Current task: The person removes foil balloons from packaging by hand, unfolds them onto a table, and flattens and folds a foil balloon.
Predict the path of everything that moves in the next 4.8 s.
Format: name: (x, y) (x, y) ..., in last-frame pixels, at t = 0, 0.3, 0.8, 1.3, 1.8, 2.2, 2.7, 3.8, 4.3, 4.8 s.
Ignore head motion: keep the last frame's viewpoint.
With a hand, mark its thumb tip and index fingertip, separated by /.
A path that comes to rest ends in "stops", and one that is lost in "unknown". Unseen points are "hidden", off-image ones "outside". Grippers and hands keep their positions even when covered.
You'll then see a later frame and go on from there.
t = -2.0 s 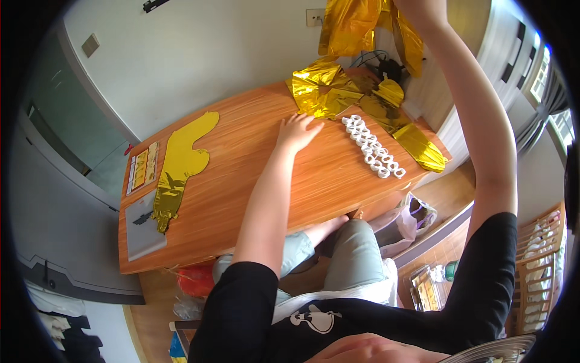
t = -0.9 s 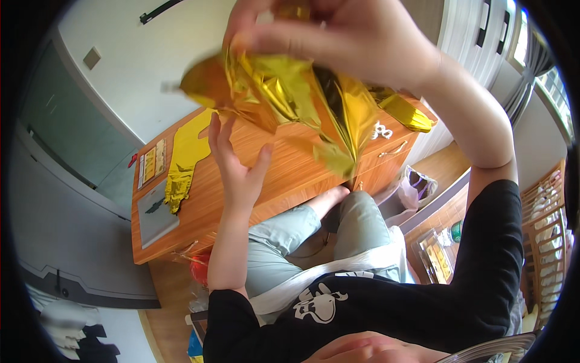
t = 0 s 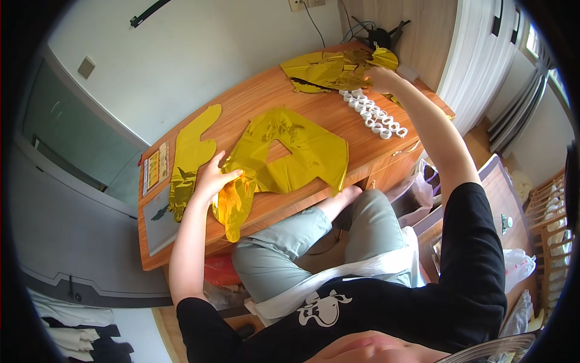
gold foil letter A balloon: (288, 145) (280, 144) (278, 140) (278, 140) (278, 140) (278, 140) (278, 140) (245, 171) (239, 166) (239, 163)
gold foil letter L balloon: (188, 156) (188, 156) (188, 156) (188, 156) (183, 163) (184, 166) (201, 150) (267, 147) (270, 148) (273, 146)
folded gold foil balloon: (326, 71) (324, 71) (310, 67) (317, 71) stops
left hand: (240, 173)/(223, 152) (227, 180)/(216, 158) (248, 192)/(238, 172) (212, 194)/(200, 178) (181, 217)/(170, 214) (188, 215)/(178, 213) (190, 210)/(182, 208) (232, 209)/(223, 194) (229, 207)/(218, 186) (223, 204)/(214, 185)
right hand: (367, 89)/(362, 80) (367, 82)/(365, 80) (311, 41)/(310, 23) (311, 77)/(309, 75) (188, 203)/(186, 198) (187, 206)/(189, 199) (237, 82)/(236, 90) (310, 191)/(298, 179) (299, 182)/(290, 177) (297, 182)/(287, 177)

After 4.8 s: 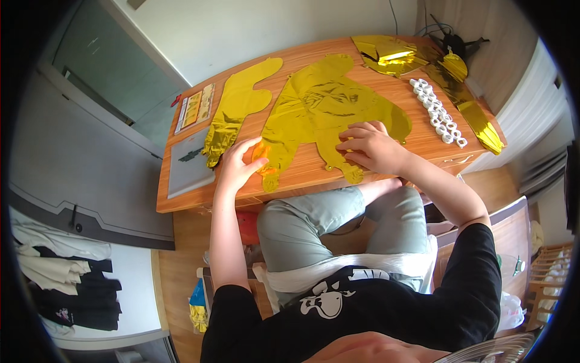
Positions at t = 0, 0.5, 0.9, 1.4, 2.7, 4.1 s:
gold foil letter L balloon: (467, 102) (467, 102) (462, 104) (460, 91) (474, 180) (443, 96)
left hand: (263, 161)/(259, 139) (279, 151)/(281, 142) (417, 145)/(423, 141) (431, 213)/(441, 209) (445, 172)/(443, 150) (387, 141)/(378, 136)
right hand: (351, 158)/(343, 149) (483, 151)/(484, 137) (485, 148)/(485, 141) (493, 104)/(492, 101) (510, 144)/(504, 120) unknown

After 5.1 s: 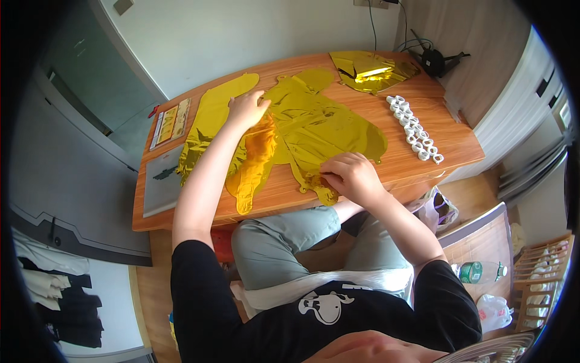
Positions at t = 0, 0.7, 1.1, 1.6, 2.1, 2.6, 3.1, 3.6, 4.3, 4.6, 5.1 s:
left hand: (267, 102)/(261, 92) (288, 137)/(273, 114) (286, 136)/(273, 111) (281, 133)/(264, 107) (272, 145)/(257, 109) unknown
right hand: (327, 178)/(328, 171) (339, 121)/(336, 113) (339, 123)/(337, 114) (337, 123)/(335, 114) (333, 125)/(332, 115) (330, 123)/(329, 114) (331, 122)/(329, 114) (332, 123)/(330, 115) (334, 123)/(332, 115) (320, 100)/(324, 99) (324, 64)/(331, 70)

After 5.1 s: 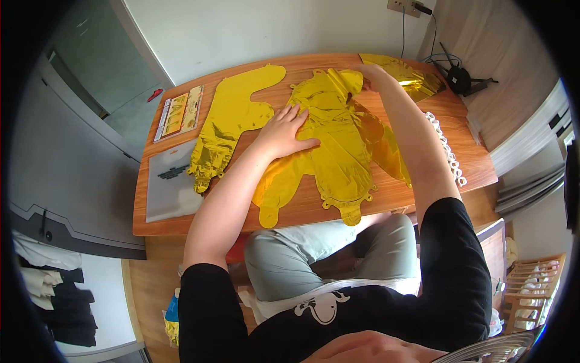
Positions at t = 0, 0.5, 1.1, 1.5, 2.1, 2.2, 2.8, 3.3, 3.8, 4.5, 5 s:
gold foil letter L balloon: (337, 141) (331, 145) (328, 147) (328, 148) (325, 150) (327, 149) (329, 154) stops
right hand: (347, 68)/(352, 76) (325, 63)/(329, 61) (320, 85)/(316, 79) (313, 88)/(312, 82) (307, 92)/(309, 79) (307, 93)/(310, 79) (306, 94)/(311, 75) (304, 96)/(305, 76) (369, 124)/(383, 126) (349, 129)/(345, 131) (339, 114)/(339, 113)

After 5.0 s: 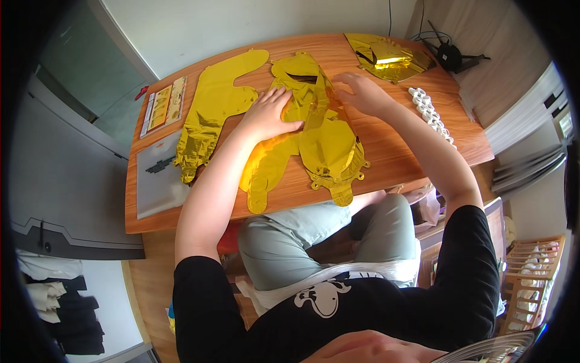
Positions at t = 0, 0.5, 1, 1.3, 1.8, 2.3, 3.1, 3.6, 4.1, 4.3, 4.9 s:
gold foil letter A balloon: (277, 150) (324, 118) stops
gold foil letter L balloon: (322, 132) (322, 132) (322, 132) (322, 132) (322, 132) (316, 140) (320, 140) (319, 140) (350, 157) stops
left hand: (301, 125)/(287, 91) (303, 125)/(289, 90) (299, 124)/(289, 89) (298, 123)/(289, 89) (245, 59)/(251, 51) (313, 66)/(311, 62) (320, 71)/(314, 67) (320, 71)/(314, 69) (343, 110)/(339, 108) (342, 144)/(344, 135) (335, 148)/(341, 137)
right hand: (336, 91)/(337, 90) (325, 95)/(324, 88) (315, 105)/(318, 80) (315, 104)/(320, 77) (311, 105)/(319, 76) (308, 108)/(315, 76) (308, 109)/(312, 78) (308, 107)/(315, 76) (309, 112)/(314, 80) (315, 120)/(310, 75) (309, 109)/(312, 75)

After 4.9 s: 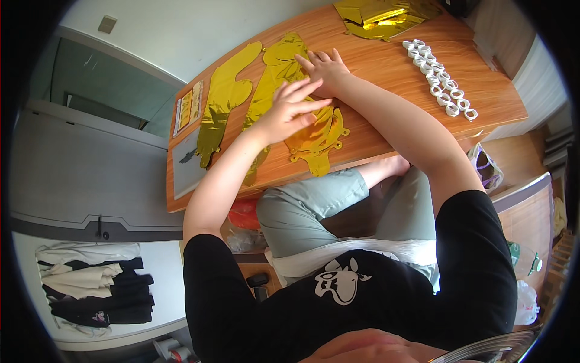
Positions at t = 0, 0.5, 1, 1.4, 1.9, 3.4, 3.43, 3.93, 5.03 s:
gold foil letter L balloon: (310, 125) (300, 115) (301, 115) (302, 114) (302, 115) (308, 116) stops
left hand: (317, 121)/(324, 109) (287, 133)/(292, 123) (280, 126)/(296, 118) (281, 137)/(297, 130) (282, 143)/(296, 137) (307, 133)/(301, 96) (308, 134)/(300, 95) (310, 139)/(293, 82) (309, 142)/(299, 99)

